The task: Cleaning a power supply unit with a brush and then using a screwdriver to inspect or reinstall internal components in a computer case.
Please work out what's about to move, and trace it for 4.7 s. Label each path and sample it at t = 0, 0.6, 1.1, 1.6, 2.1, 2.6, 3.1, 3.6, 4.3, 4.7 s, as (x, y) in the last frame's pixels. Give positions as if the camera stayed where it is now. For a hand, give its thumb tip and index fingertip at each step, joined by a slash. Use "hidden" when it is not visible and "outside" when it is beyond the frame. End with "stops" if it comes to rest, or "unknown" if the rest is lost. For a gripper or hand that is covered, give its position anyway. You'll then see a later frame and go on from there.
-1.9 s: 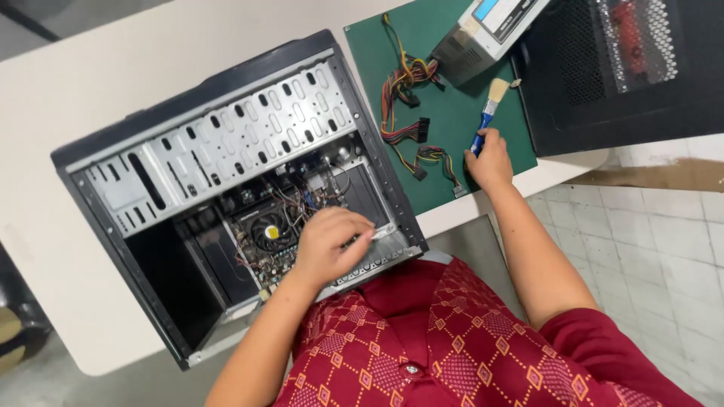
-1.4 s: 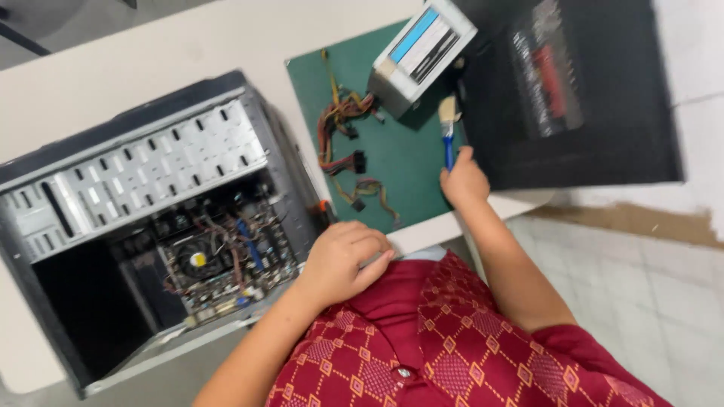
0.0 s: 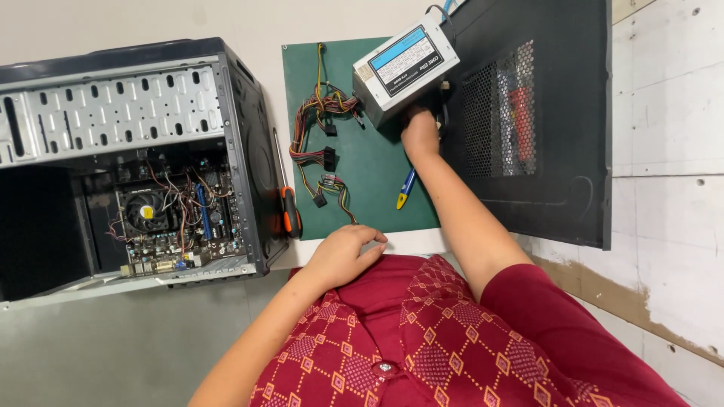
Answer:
bunch of small screws: hidden (348, 206) (350, 217) (349, 219) (348, 211) (346, 214) (350, 217) (354, 186) hidden hidden
left hand: (382, 246)/(384, 241) (348, 183)/(361, 184) (350, 202)/(362, 204) (348, 201)/(360, 202) (347, 196)/(358, 197) (348, 196)/(359, 198) (355, 193)/(368, 195) (350, 168)/(362, 166) (293, 71)/(297, 70) (299, 61)/(301, 61)
right hand: (407, 125)/(410, 120) (350, 205)/(345, 198) (403, 136)/(399, 127) (388, 152)/(384, 149) (388, 165)/(379, 157) (394, 155)/(390, 152) (380, 152)/(383, 152) (361, 188)/(356, 176) (395, 192)/(390, 181) (397, 192)/(393, 182)

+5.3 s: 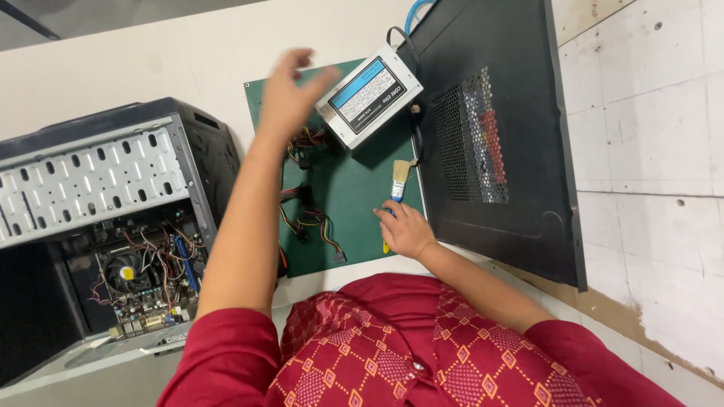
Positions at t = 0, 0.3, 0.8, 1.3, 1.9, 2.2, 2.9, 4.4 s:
blue and yellow paintbrush: (396, 201) (394, 201) (389, 208) (433, 205) (426, 220) (419, 221) (394, 200) (361, 193)
grey power supply unit with cables: (369, 101) (380, 108) (383, 142) (364, 160) (375, 194) (368, 197) (368, 197) (377, 200)
left hand: (335, 71)/(314, 54) (381, 154)/(350, 98) (377, 199)/(364, 144) (349, 219)/(341, 170) (353, 232)/(381, 220) (350, 233)/(368, 223) (306, 217)/(292, 200) (278, 164)/(268, 159)
right hand: (382, 224)/(375, 210) (381, 227)/(375, 213) (398, 235)/(397, 216) (448, 245)/(443, 215) (432, 252)/(431, 223) (426, 254)/(424, 226) (378, 292)/(386, 240) (322, 217)/(335, 195)

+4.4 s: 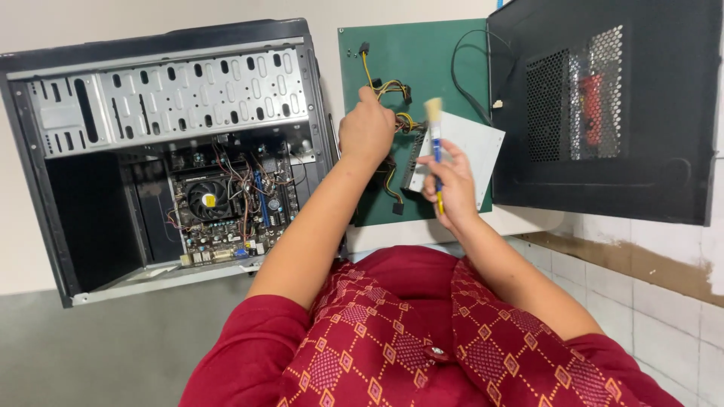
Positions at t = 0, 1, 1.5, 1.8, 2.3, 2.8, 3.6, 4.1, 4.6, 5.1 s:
blue and yellow paintbrush: (437, 155) (422, 172) (420, 174) (428, 163) (442, 152) (440, 180) (491, 133) (465, 160) stops
left hand: (381, 110)/(371, 105) (378, 117)/(377, 111) (374, 115)/(370, 108) (375, 113)/(369, 109) (374, 111)/(370, 111) (397, 153)/(388, 117) (387, 164)/(382, 141) (381, 164)/(378, 146) stops
right hand: (430, 161)/(440, 143) (419, 190)/(417, 159) (421, 196)/(422, 162) (434, 181)/(434, 151) (447, 168)/(446, 143) (453, 195)/(445, 174) (475, 185)/(487, 140) (473, 150)/(470, 161) (465, 164)/(464, 173) (469, 160)/(468, 168)

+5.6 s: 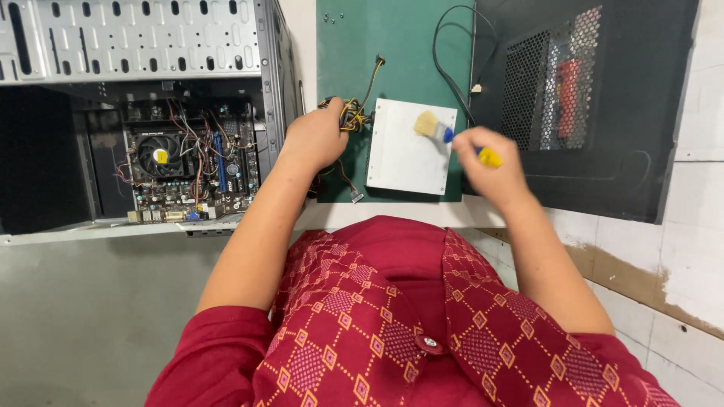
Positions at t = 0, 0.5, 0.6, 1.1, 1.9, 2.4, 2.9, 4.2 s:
blue and yellow paintbrush: (455, 138) (420, 153) (410, 155) (466, 148) (487, 149) (423, 149) (455, 164) (527, 149)
left hand: (339, 133)/(339, 119) (339, 133)/(339, 119) (340, 132)/(338, 119) (340, 133)/(336, 121) (342, 132)/(338, 119) (341, 132)/(337, 120) (344, 131)/(338, 121) (402, 180)/(434, 127)
right hand: (455, 141)/(453, 143) (417, 161)/(415, 162) (410, 161)/(409, 167) (467, 149)/(465, 155) (483, 156)/(484, 160) (420, 161)/(418, 161) (446, 176)/(446, 181) (520, 161)/(521, 155)

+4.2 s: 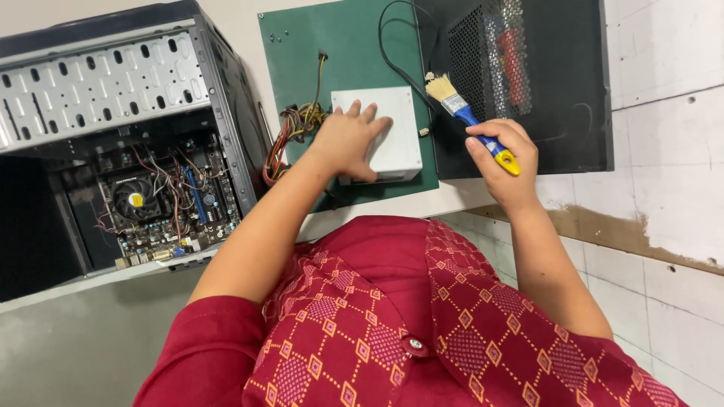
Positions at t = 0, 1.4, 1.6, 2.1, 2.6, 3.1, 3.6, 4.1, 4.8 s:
blue and yellow paintbrush: (473, 123) (433, 132) (400, 153) (425, 128) (391, 120) (373, 149) (417, 109) (405, 103) (444, 112)
grey power supply unit with cables: (377, 133) (379, 91) stops
left hand: (370, 177)/(390, 120) (358, 77)/(363, 67) (358, 73)/(361, 65) (359, 72)/(362, 63) (344, 63)/(361, 63) (346, 68)/(359, 64) stops
right hand: (469, 136)/(468, 130) (440, 140)/(436, 138) (399, 165)/(397, 159) (422, 135)/(423, 133) (392, 133)/(390, 133) (373, 146)/(375, 154) (423, 112)/(419, 114) (414, 110)/(411, 112) (454, 119)/(451, 118)

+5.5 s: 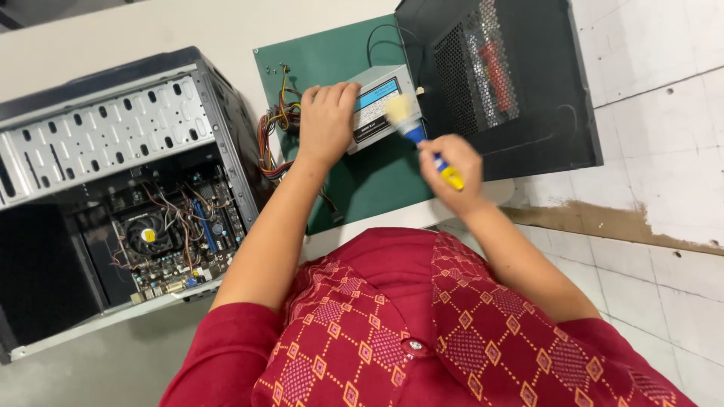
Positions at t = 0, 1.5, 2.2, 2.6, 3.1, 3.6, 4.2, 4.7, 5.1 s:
blue and yellow paintbrush: (422, 141) (435, 114) (429, 105) (406, 97) (406, 76) (404, 74) (400, 84) (412, 75) (402, 80)
grey power supply unit with cables: (376, 107) (355, 128) stops
left hand: (348, 100)/(358, 84) (339, 168)/(320, 110) (339, 168)/(322, 107) (337, 171)/(321, 108) (340, 165)/(322, 109) stops
right hand: (422, 154)/(420, 151) (446, 107)/(437, 108) (419, 97)/(417, 97) (375, 103)/(381, 98) (379, 81)/(388, 83) (382, 75)/(388, 78) (394, 79)/(400, 85) (395, 74)/(401, 80) (390, 78)/(397, 83)

